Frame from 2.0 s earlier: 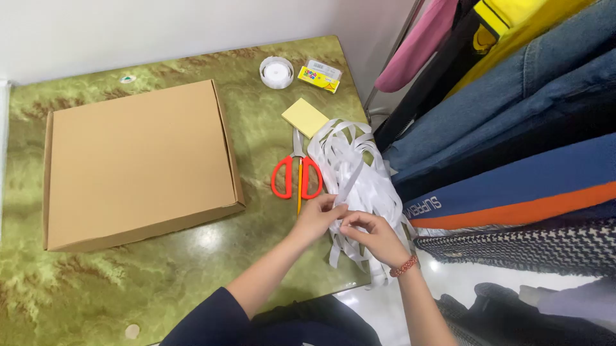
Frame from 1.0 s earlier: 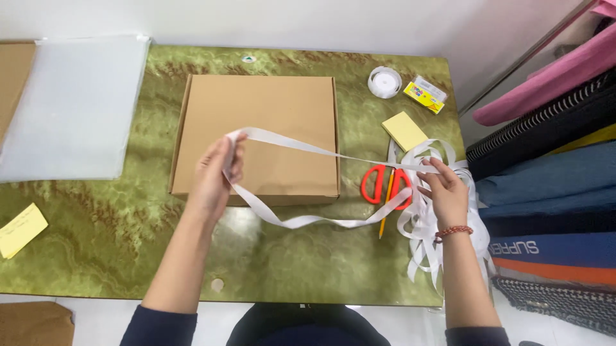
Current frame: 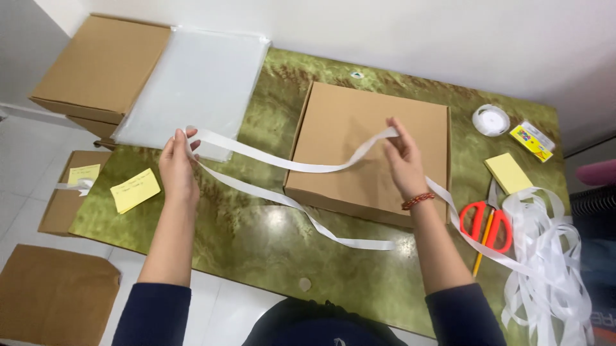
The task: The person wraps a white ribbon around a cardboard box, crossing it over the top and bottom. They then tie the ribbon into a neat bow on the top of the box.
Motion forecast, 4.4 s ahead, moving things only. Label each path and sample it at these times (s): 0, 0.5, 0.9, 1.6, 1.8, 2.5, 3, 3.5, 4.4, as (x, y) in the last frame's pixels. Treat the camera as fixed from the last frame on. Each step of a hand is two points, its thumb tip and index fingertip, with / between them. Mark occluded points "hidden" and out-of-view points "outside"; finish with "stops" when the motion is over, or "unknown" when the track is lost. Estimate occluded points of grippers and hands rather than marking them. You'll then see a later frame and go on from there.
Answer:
brown cardboard box: (369, 152) (369, 152) (369, 152) (368, 150) (367, 149) (368, 151) (368, 150) (371, 148) (385, 134)
white ribbon strip: (313, 168) (330, 131) (371, 140) (367, 139) (366, 136) (368, 143) (369, 140) (371, 139) (375, 106)
left hand: (180, 130)/(193, 132) (272, 146)/(261, 131) (346, 155)/(343, 127) (317, 143)/(293, 121) (315, 141)/(291, 124) (312, 148)/(289, 143) (294, 136)/(298, 138) (292, 140)/(301, 149) (278, 115)/(284, 138)
right hand: (387, 146)/(394, 118) (388, 163)/(389, 141) (412, 180)/(433, 159) (415, 165)/(450, 153) (415, 160)/(444, 148) (425, 154)/(455, 146) (437, 164)/(447, 166) (452, 156)/(440, 171) (469, 140)/(459, 152)

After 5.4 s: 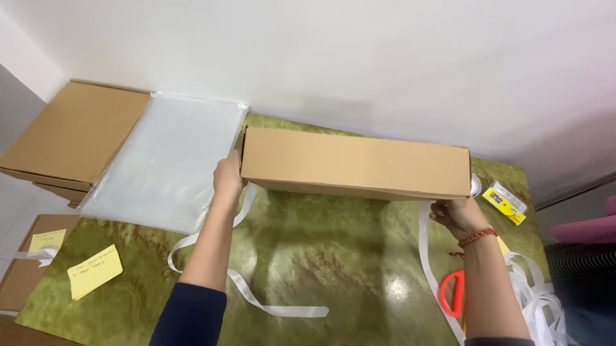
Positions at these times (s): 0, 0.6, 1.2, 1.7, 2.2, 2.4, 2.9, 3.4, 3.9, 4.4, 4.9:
brown cardboard box: (354, 167) (347, 191) (352, 186) stops
white ribbon strip: (424, 231) (429, 266) (424, 257) (396, 252) (368, 245) (353, 253) (326, 275) (310, 263) (308, 260) (314, 251) (323, 257)
left hand: (238, 160)/(246, 171) (235, 176)/(241, 190) (265, 209)/(248, 188) (261, 222)/(255, 220) (286, 234)/(284, 236) (294, 231)/(300, 245) (307, 288)/(311, 276) (302, 271)/(305, 270) (300, 268)/(302, 268) (280, 263)/(284, 260) (224, 282)/(230, 286)
right hand: (437, 194)/(435, 186) (427, 236)/(429, 226) (428, 224)/(435, 217) (409, 240)/(421, 234) (334, 257)/(347, 241) (308, 275)/(309, 255) (261, 302)/(263, 301) (299, 296)/(304, 298) (309, 277)/(313, 265) (365, 281)/(363, 283) (433, 329)/(429, 322)

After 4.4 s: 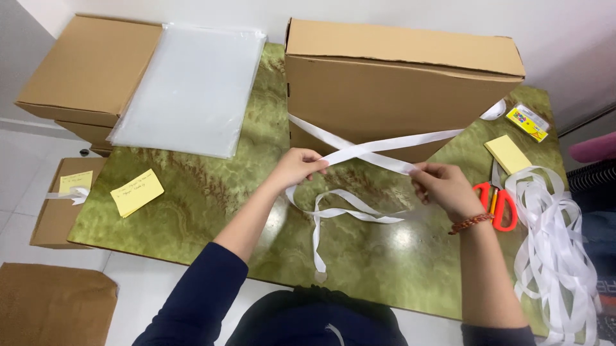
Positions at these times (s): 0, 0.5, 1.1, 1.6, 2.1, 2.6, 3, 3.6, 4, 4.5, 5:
white ribbon strip: (358, 151) (364, 162) (362, 196) (372, 199) (372, 200) (373, 198) (378, 182) (362, 174) (358, 177) stops
left hand: (325, 164)/(327, 164) (269, 190)/(274, 195) (205, 236)/(199, 231) (339, 214)/(333, 202) (302, 155)/(286, 161) (277, 138)/(280, 146) (253, 92)/(263, 89) (228, 80)/(235, 79) (226, 87)/(230, 90) (222, 100)/(236, 112) (268, 137)/(271, 142)
right hand: (410, 172)/(407, 176) (469, 218)/(464, 214) (475, 241)/(472, 237) (390, 223)/(393, 210) (413, 185)/(418, 189) (426, 164)/(428, 169) (486, 126)/(486, 129) (516, 123)/(513, 126) (519, 129)/(515, 133) (513, 151)/(510, 153) (480, 170)/(476, 173)

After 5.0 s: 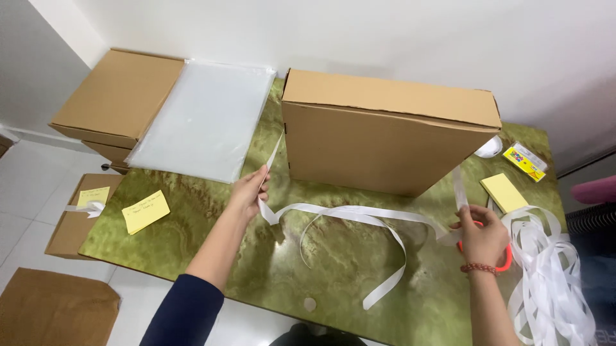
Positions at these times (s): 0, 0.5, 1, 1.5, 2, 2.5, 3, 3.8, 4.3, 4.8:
white ribbon strip: (346, 211) (350, 211) (354, 208) (359, 196) (362, 192) (361, 189) (360, 189) (357, 173) (364, 167) (368, 153)
left hand: (267, 166)/(270, 170) (287, 173)/(288, 176) (341, 189)/(343, 191) (369, 195)/(365, 196) (374, 192)/(368, 198) (371, 189)/(366, 197) (358, 192)/(356, 193) (326, 150)/(322, 151) (347, 63)/(332, 79) outside
right hand: (465, 208)/(462, 210) (437, 212)/(442, 208) (374, 200)/(376, 197) (356, 201)/(355, 200) (357, 205)/(356, 197) (361, 202)/(353, 195) (361, 190)/(360, 190) (368, 187)/(369, 187) (368, 185)/(365, 188) (364, 188)/(359, 192)

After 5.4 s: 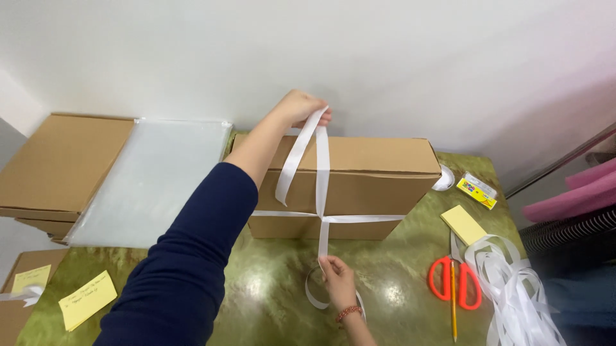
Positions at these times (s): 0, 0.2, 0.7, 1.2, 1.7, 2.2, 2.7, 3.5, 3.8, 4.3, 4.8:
white ribbon strip: (322, 217) (323, 218) (322, 218) (323, 225) (326, 220) (335, 220) (342, 207) (342, 218) (337, 213) (330, 210) (327, 210)
left hand: (326, 105)/(329, 114) (327, 126)/(329, 136) (326, 143)/(320, 150) (326, 161)/(310, 161) (338, 182)/(323, 149) (344, 185)/(324, 139) (334, 154)/(325, 133) (328, 149)/(327, 138) (328, 149)/(327, 139) (332, 151)/(328, 139) (326, 148)/(325, 138)
right hand: (321, 259)/(317, 263) (323, 255)/(319, 259) (319, 237)/(317, 240) (317, 236)/(316, 240) (321, 235)/(320, 238) (350, 238)/(342, 236) (361, 237)/(351, 234) (324, 247)/(317, 250) (303, 230)/(297, 234) (289, 218)/(283, 220) (298, 229)/(294, 236)

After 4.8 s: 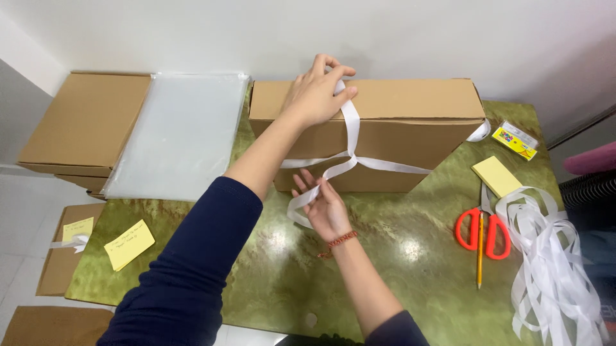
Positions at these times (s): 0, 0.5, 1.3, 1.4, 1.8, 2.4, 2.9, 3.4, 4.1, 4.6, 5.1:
brown cardboard box: (362, 135) (362, 135) (362, 135) (362, 135) (362, 135) (362, 135) (362, 135) (360, 124) (309, 128) (330, 306) (326, 280)
white ribbon strip: (352, 157) (356, 172) (349, 168) (349, 169) (344, 166) (343, 167) (342, 166) (339, 160) (285, 189) (257, 240) (311, 221)
left hand: (352, 87)/(351, 78) (345, 86)/(349, 78) (347, 92)/(349, 86) (346, 92)/(350, 87) (345, 89)/(351, 86) (347, 95)/(348, 81) (351, 94)/(342, 86) (338, 134)/(350, 69) (219, 186)/(200, 86) outside/(266, 283) (309, 325)/(325, 325)
right hand: (322, 178)/(318, 184) (354, 216)/(345, 224) (314, 191)/(306, 196) (309, 191)/(301, 196) (294, 186)/(285, 191) (325, 189)/(319, 194) (327, 185)/(321, 190) (329, 190)/(327, 192) (363, 189)/(368, 193) (352, 182)/(348, 188) (333, 203)/(326, 213)

